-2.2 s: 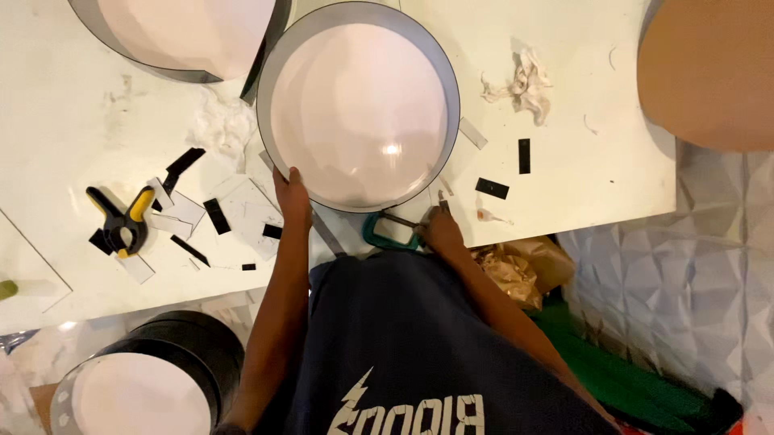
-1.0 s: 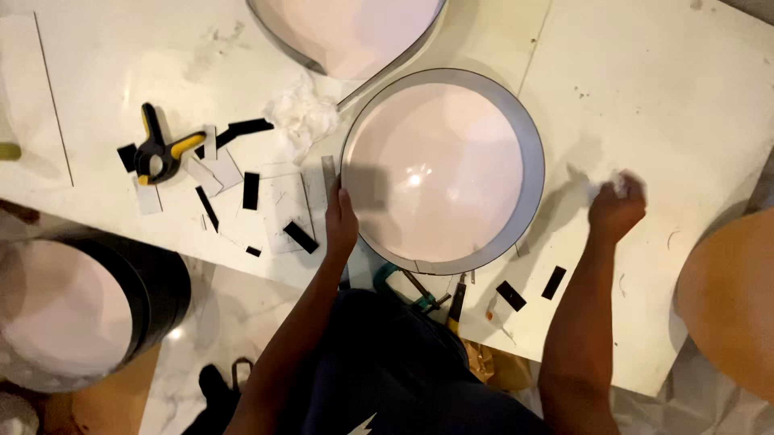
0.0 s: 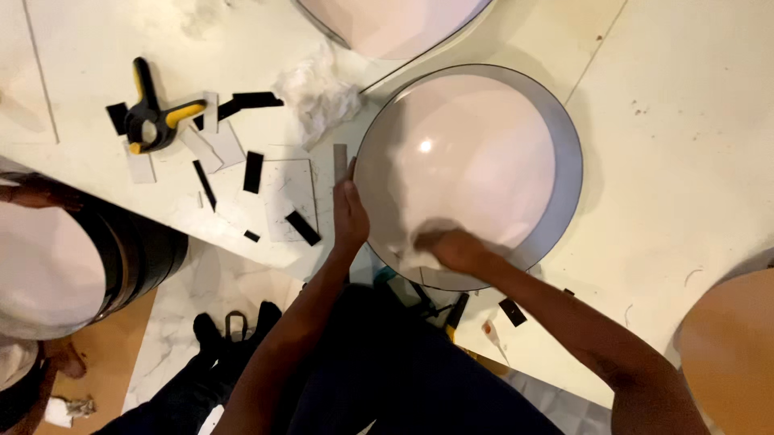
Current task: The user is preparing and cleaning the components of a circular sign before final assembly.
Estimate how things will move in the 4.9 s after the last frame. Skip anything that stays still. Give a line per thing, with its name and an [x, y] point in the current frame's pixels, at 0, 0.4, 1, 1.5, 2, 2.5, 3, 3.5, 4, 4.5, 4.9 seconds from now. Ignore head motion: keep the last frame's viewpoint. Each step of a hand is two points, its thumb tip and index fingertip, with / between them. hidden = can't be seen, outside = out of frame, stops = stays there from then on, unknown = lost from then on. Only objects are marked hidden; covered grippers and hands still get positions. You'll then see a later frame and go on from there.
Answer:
small crumpled white wiping rag: [417, 255] [364, 183] [524, 186] [505, 126] [500, 198] [408, 258] [430, 200] [452, 193] [449, 248] [402, 220] [455, 242]
right hand: [422, 237]/[412, 233] [378, 199]/[362, 192] [514, 210]/[514, 219] [503, 159]/[493, 134] [507, 212]/[514, 208] [420, 268]/[417, 268] [430, 225]/[425, 206] [461, 196]/[450, 178] [459, 256]/[457, 254] [412, 237]/[407, 219] [471, 254]/[475, 248]

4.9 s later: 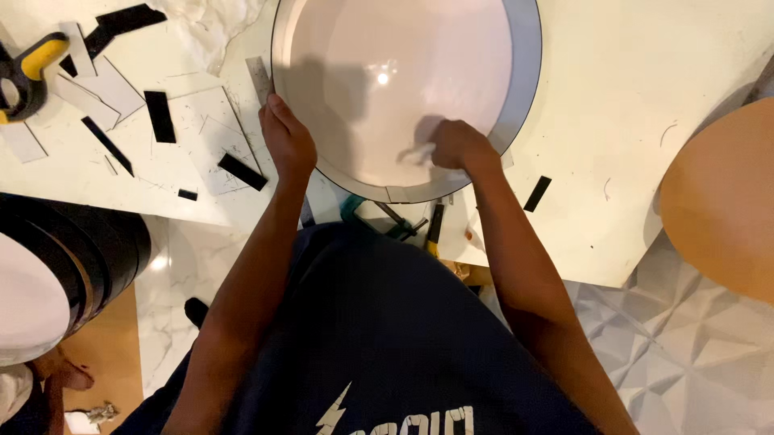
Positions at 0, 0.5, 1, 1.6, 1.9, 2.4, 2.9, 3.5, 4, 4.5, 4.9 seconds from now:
round sign shell with black rim and white face: [405, 70] [405, 70] [405, 69] [404, 69] [405, 73] [409, 70] [404, 65] [428, 65] [489, 97] [627, 207] [608, 208]
small crumpled white wiping rag: [418, 153] [402, 180] [376, 184] [398, 122] [397, 182] [418, 93] [444, 118] [523, 121] [559, 133] [598, 99] [669, 97]
left hand: [274, 100]/[276, 82] [273, 103]/[280, 85] [274, 105]/[280, 92] [273, 99]/[280, 84] [274, 103]/[279, 91] [276, 105]/[280, 90] [275, 94]/[287, 105] [305, 94]/[277, 54] [378, 143]/[326, 62] [422, 344]/[325, 237] [376, 394]/[212, 330]
right hand: [437, 161]/[440, 155] [421, 188]/[424, 181] [378, 178]/[378, 168] [409, 137]/[408, 119] [412, 191]/[410, 179] [440, 110]/[436, 93] [462, 132]/[461, 123] [524, 126]/[537, 110] [568, 150]/[579, 123] [570, 126]/[605, 90] [636, 146]/[659, 123]

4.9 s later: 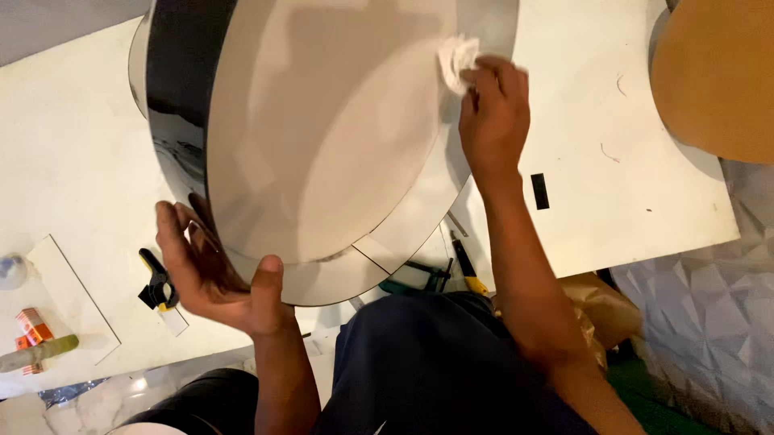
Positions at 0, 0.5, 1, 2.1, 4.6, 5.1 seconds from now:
round sign shell with black rim and white face: [333, 109] [365, 118] [339, 76] outside hidden hidden
small crumpled white wiping rag: [458, 62] [419, 150] [411, 140] [408, 44] outside outside
left hand: [267, 256]/[164, 217] [302, 273]/[152, 245] [252, 204]/[124, 153] [106, 118]/outside unknown
right hand: [479, 96]/[466, 76] [425, 175]/[416, 148] [427, 174]/[413, 155] [442, 82]/[414, 60] [703, 63]/outside outside

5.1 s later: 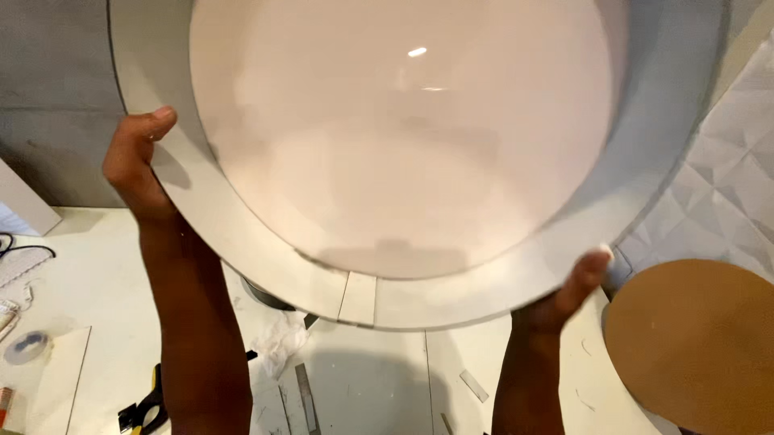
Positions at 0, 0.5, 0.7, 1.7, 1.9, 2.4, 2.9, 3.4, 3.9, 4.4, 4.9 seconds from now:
round sign shell with black rim and white face: [411, 97] [388, 111] [393, 115] [415, 138] [419, 142] [395, 193] [417, 204] [383, 192] [422, 201] [436, 209] [405, 210]
small crumpled white wiping rag: [606, 253] [480, 161] [463, 216] [405, 216] [365, 267] [452, 286] [375, 329] [449, 284] [462, 172] [460, 135] [474, 151]
left hand: [171, 135]/[169, 129] [233, 132]/[231, 136] [236, 137]/[217, 108] [242, 177]/[236, 194] [242, 177]/[247, 184] [281, 235]/[272, 205] [286, 253]/[278, 225] [266, 246]/[265, 222] [300, 239]/[302, 221] [307, 243]/[309, 223] [282, 242]/[283, 233]
right hand: [599, 258]/[568, 221] [520, 179]/[508, 174] [483, 204]/[485, 207] [418, 239]/[404, 234] [402, 282]/[384, 274] [462, 275]/[466, 283] [413, 322]/[388, 321] [461, 285]/[456, 286] [417, 209]/[438, 176] [395, 167]/[415, 132] [456, 182]/[456, 153]

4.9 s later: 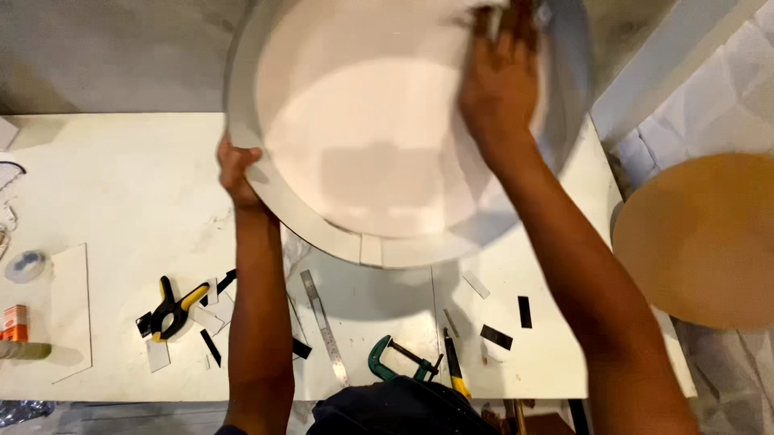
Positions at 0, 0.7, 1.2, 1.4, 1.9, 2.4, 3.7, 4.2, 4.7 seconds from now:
round sign shell with black rim and white face: [405, 106] [447, 102] [394, 103] [377, 107] [380, 202] [395, 246] [389, 248] [390, 243] [395, 242]
small crumpled white wiping rag: [498, 17] [384, 107] [455, 207] [560, 167] [527, 267] stops
left hand: [255, 154]/[255, 142] [273, 143]/[271, 117] [238, 156]/[234, 143] [235, 166]/[229, 181] [293, 251]/[293, 249] [322, 297]/[310, 279] [354, 317]/[339, 308] [347, 305]/[325, 302] [362, 313]/[336, 312]
right hand: [473, 64]/[476, 20] [405, 158]/[393, 136] [476, 212]/[459, 204] [577, 186]/[578, 174] [566, 240]/[573, 246] [472, 282]/[480, 263] [460, 233]/[456, 223] [470, 262]/[476, 259] [454, 300]/[458, 284]

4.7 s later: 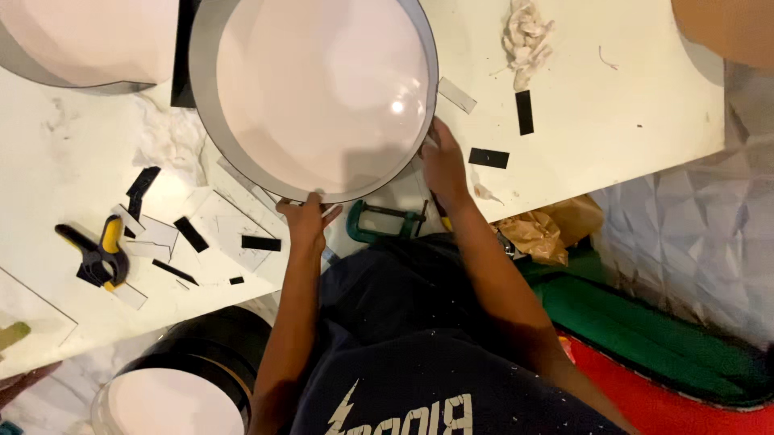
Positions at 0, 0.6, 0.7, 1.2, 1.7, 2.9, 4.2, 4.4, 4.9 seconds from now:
round sign shell with black rim and white face: [314, 75] [313, 79] [313, 77] [314, 84] [314, 86] [320, 81] [325, 76] [325, 74] [335, 82]
small glue bottle with thin nozzle: [484, 192] [484, 192] [484, 192] [459, 168] [461, 125] [452, 126] [452, 22] [441, 5] outside
left hand: [314, 187]/[283, 192] [233, 139]/[228, 139] [232, 139]/[226, 138] [235, 148]/[230, 135] [278, 181]/[245, 171] [406, 148]/[428, 119] [326, 117]/[269, 117] [362, 131]/[310, 116] [360, 154]/[306, 144]
right hand: [423, 149]/[426, 116] [471, 212]/[506, 198] [473, 204]/[506, 182] [455, 165]/[448, 158] [457, 117]/[451, 110] [442, 119]/[444, 120] [435, 18]/[444, 18] [427, 3]/[434, 1] outside

